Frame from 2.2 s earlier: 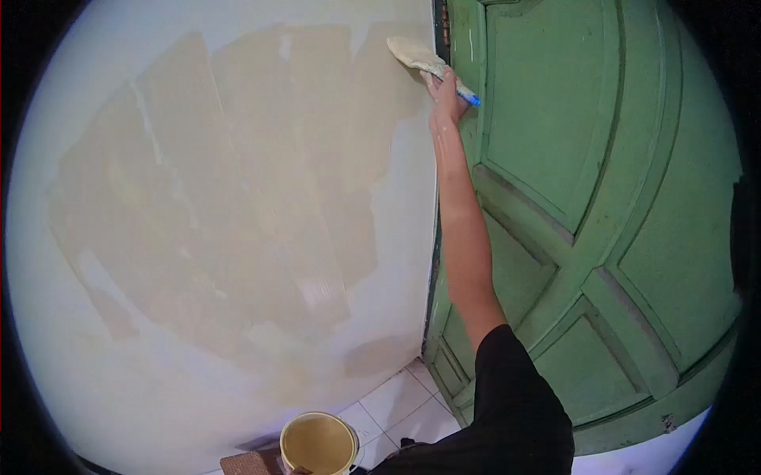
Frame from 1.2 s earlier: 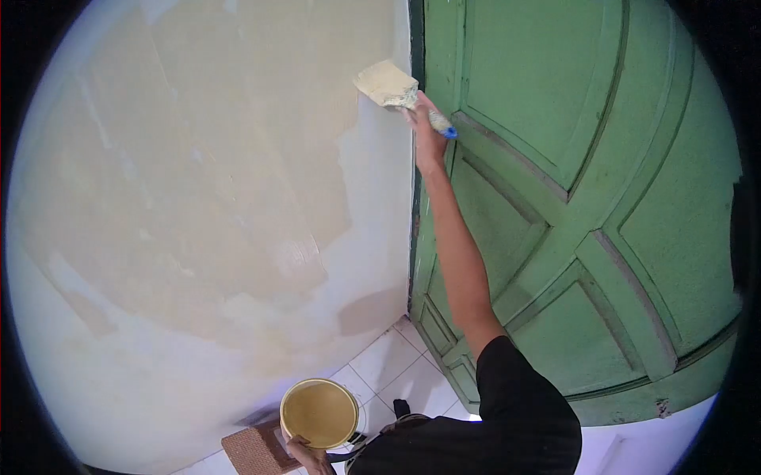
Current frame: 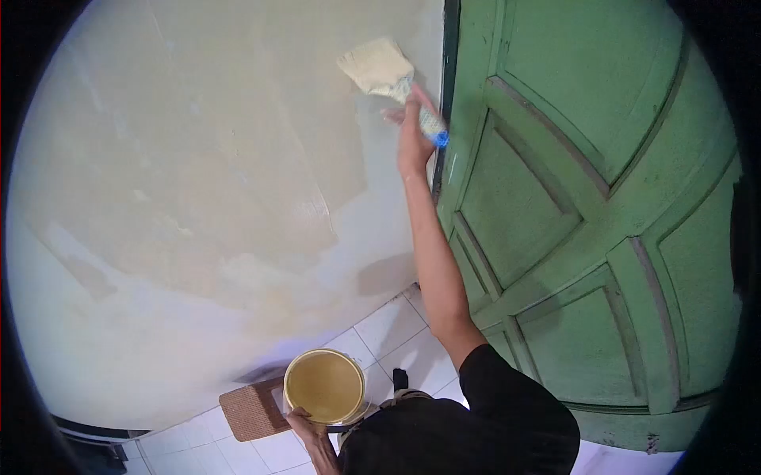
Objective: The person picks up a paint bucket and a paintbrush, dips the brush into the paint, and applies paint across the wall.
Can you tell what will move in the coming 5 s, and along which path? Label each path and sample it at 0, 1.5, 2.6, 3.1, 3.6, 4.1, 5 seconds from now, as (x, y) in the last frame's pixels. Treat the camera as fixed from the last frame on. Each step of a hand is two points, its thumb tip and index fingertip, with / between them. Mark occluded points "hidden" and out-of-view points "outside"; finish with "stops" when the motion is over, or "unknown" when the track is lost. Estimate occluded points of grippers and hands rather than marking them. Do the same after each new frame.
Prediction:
paintbrush with blue handle: (396, 88) outside outside outside outside outside outside
paint bucket: (325, 387) (296, 397) (331, 387) (318, 394) (311, 389) (312, 387) (290, 397)
left hand: (305, 409)/(291, 385) (266, 410)/(272, 396) (273, 386)/(278, 372) (274, 391)/(279, 377) (273, 395)/(278, 382) (273, 397)/(278, 384) (260, 409)/(262, 397)
right hand: (409, 97)/(406, 87) outside outside outside outside outside outside

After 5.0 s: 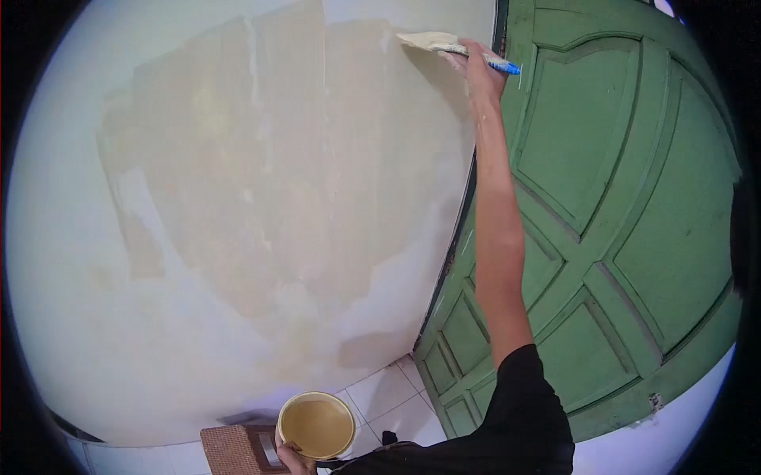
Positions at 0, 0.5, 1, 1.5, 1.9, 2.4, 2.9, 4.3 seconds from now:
paintbrush with blue handle: (454, 49) (417, 57) (412, 80) (431, 50) (412, 53) (392, 56) (362, 70) (369, 169)
paint bucket: (316, 426) (309, 429) (303, 428) (304, 429) (303, 430) (300, 431) (296, 435) (294, 441)
left hand: (282, 436)/(286, 425) (273, 435)/(278, 424) (265, 433)/(271, 423) (270, 439)/(274, 426) (272, 441)/(273, 428) (275, 445)/(267, 427) (268, 446)/(268, 431) (278, 460)/(263, 439)
right hand: (465, 41)/(460, 41) (427, 56)/(421, 52) (423, 85)/(416, 78) (442, 49)/(432, 43) (422, 53)/(416, 49) (408, 52)/(400, 49) (365, 73)/(358, 68) (383, 182)/(380, 172)

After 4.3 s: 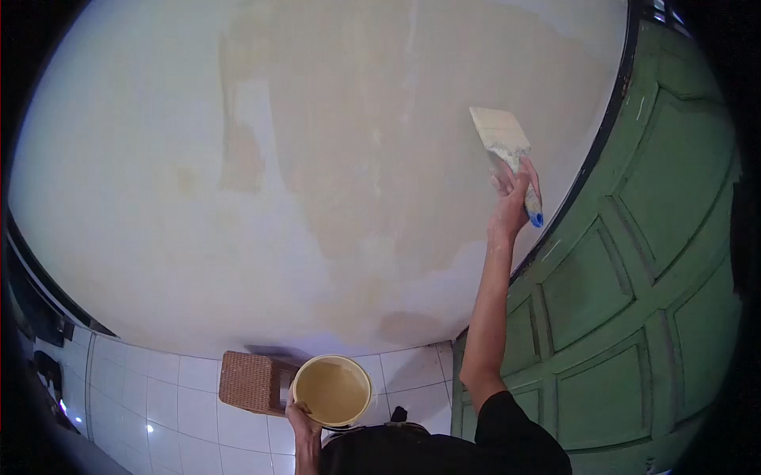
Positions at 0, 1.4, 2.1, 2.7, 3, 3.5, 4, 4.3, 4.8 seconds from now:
paintbrush with blue handle: (509, 152) (480, 16) (424, 138) (471, 36) (442, 44) (429, 119) (442, 43) (411, 69) (433, 84)
paint bucket: (332, 391) (332, 391) (327, 396) (322, 396) (323, 389) (327, 385) (327, 388) (316, 387) (305, 392)
left hand: (307, 405)/(300, 380) (308, 406)/(300, 378) (302, 408)/(294, 385) (289, 401)/(290, 386) (290, 392)/(292, 377) (303, 396)/(296, 373) (295, 399)/(290, 383) (295, 405)/(281, 386) (288, 413)/(270, 396)
right hand: (521, 168)/(516, 158) (491, 19)/(479, 8) (429, 154)/(429, 141) (480, 46)/(492, 17) (444, 55)/(446, 26) (436, 134)/(439, 108) (450, 66)/(448, 38) (417, 81)/(416, 66) (431, 88)/(439, 77)

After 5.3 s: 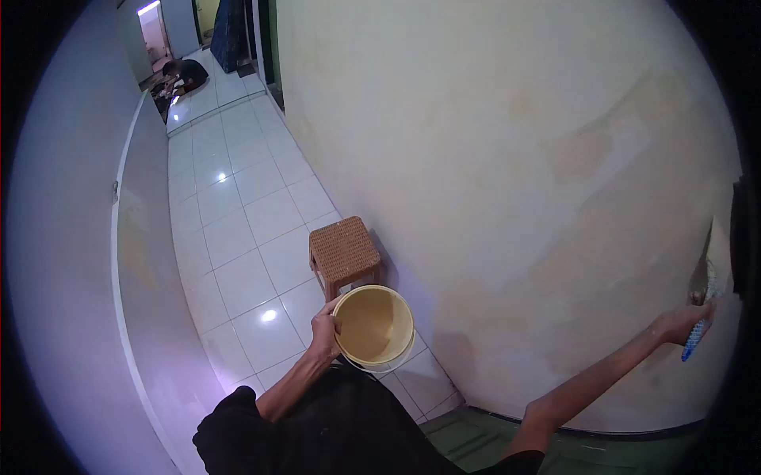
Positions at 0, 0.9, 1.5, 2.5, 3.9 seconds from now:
paintbrush with blue handle: (710, 285) (724, 274) (726, 273) (688, 283) (490, 367)
right hand: (709, 302)/(710, 296) (729, 263)/(729, 266) (724, 257)/(734, 265) (684, 284)/(688, 281) (499, 373)/(494, 369)

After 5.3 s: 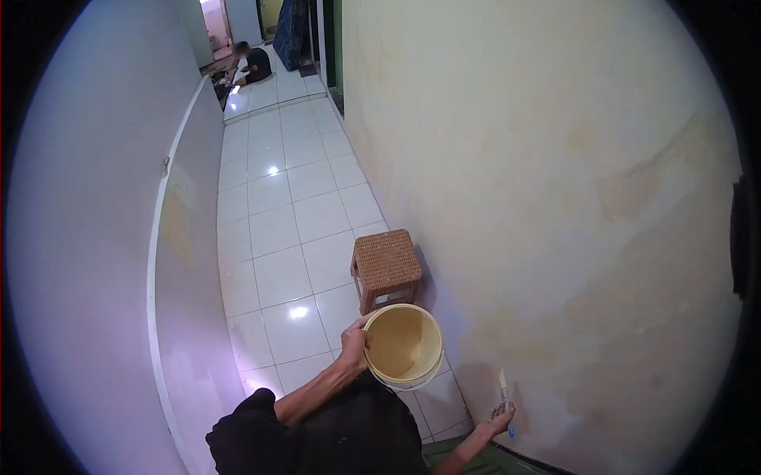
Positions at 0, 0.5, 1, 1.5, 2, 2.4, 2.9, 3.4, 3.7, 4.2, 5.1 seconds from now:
paintbrush with blue handle: (505, 400) (508, 398) (508, 398) (507, 399) (506, 398) (507, 398) (506, 406) (506, 403) (507, 405) (509, 404) (503, 433)
left hand: (371, 340)/(378, 313) (369, 341)/(377, 314) (368, 339)/(374, 313) (369, 340)/(376, 314) (369, 341)/(375, 314) (370, 340)/(376, 313) (370, 340)/(377, 314) (369, 339)/(374, 312) (369, 340)/(374, 312) (371, 340)/(378, 312) (378, 338)/(394, 313)
right hand: (514, 405)/(510, 402) (518, 403)/(514, 400) (518, 402)/(512, 399) (515, 406)/(510, 403) (516, 404)/(513, 401) (517, 403)/(512, 400) (513, 413)/(511, 409) (516, 409)/(513, 405) (516, 412)/(512, 408) (517, 412)/(513, 409) (508, 436)/(507, 433)

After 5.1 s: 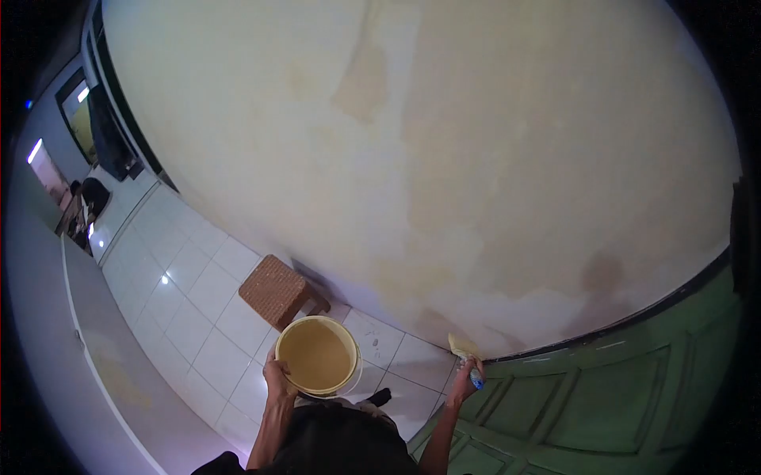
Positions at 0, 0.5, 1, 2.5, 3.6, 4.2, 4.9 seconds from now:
paintbrush with blue handle: (466, 359) (478, 321) (513, 223) (508, 154) (394, 337) (476, 252) (513, 251)
paint bucket: (317, 356) (314, 363) (313, 359) (307, 362) (302, 364) (298, 361) (299, 359)
right hand: (472, 359)/(471, 356) (480, 338)/(482, 327) (502, 237)/(505, 221) (597, 140)/(580, 144) (389, 332)/(393, 327) (479, 244)/(482, 230) (502, 258)/(506, 246)

